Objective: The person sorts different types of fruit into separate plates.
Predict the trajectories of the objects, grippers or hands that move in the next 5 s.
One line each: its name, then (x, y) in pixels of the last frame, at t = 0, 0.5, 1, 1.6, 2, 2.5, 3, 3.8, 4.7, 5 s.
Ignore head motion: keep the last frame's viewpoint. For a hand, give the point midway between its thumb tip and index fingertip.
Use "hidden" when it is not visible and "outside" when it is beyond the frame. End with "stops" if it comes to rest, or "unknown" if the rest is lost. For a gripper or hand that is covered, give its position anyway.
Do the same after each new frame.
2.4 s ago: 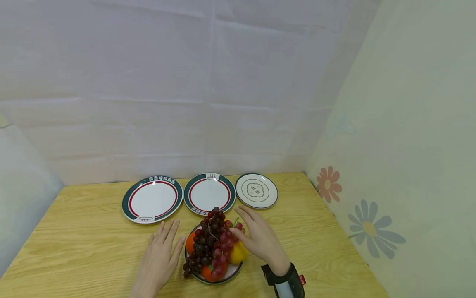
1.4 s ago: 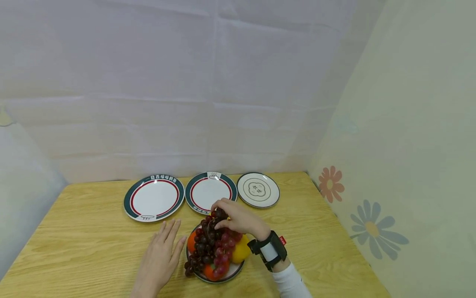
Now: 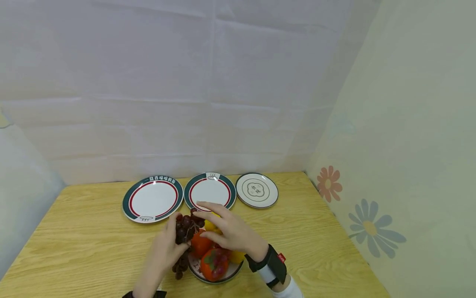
bunch of dark purple grapes: (185, 235) (152, 204) (148, 198) (148, 192) (142, 200) stops
bunch of red grapes: (221, 262) (221, 262) (221, 262) (221, 262) (222, 242) (224, 242) (207, 244) (170, 190) (167, 195) (165, 200)
left hand: (188, 228) (150, 197) (144, 187) (158, 194) (182, 217) (193, 232) (213, 243) (170, 195) (178, 208) (186, 230)
right hand: (202, 227) (236, 231) (247, 233) (233, 233) (230, 237) (230, 242) (211, 250) (232, 233) (232, 220) (222, 217)

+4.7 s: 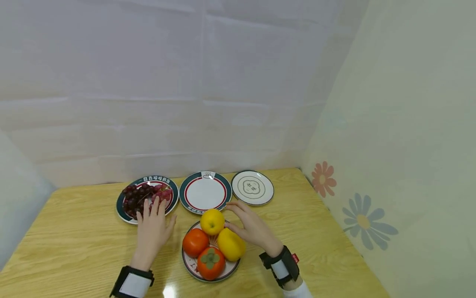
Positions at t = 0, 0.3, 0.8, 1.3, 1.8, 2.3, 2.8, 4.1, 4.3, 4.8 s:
yellow lemon: (213, 222) (213, 222) (213, 223) (218, 202) (196, 195) stops
yellow lemon: (231, 244) (231, 244) (231, 244) (231, 244) (231, 244) (230, 243) (230, 243) (217, 197) stops
left hand: (173, 208) (182, 230) (183, 236) (181, 237) unknown
right hand: (228, 218) (218, 215) (212, 224) (220, 204) (224, 200) (227, 233) (231, 248) (220, 196) (222, 199) (212, 245)

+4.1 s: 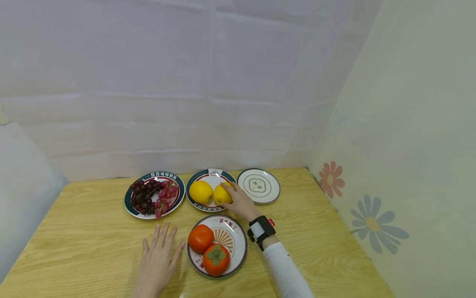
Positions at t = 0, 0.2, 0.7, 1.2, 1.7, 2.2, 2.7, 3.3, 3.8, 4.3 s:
orange persimmon with green calyx: (216, 259) (216, 259) (216, 259) (214, 260) (251, 197) (261, 189) (264, 186) stops
orange persimmon: (201, 238) (201, 238) (201, 238) (201, 238) (201, 238) (201, 238) (201, 238) (198, 238) (199, 237) (241, 184)
right hand: (225, 194) (227, 197) (217, 242) (213, 263) (253, 199) (265, 188) (268, 184) (198, 234) (200, 240) (243, 185)

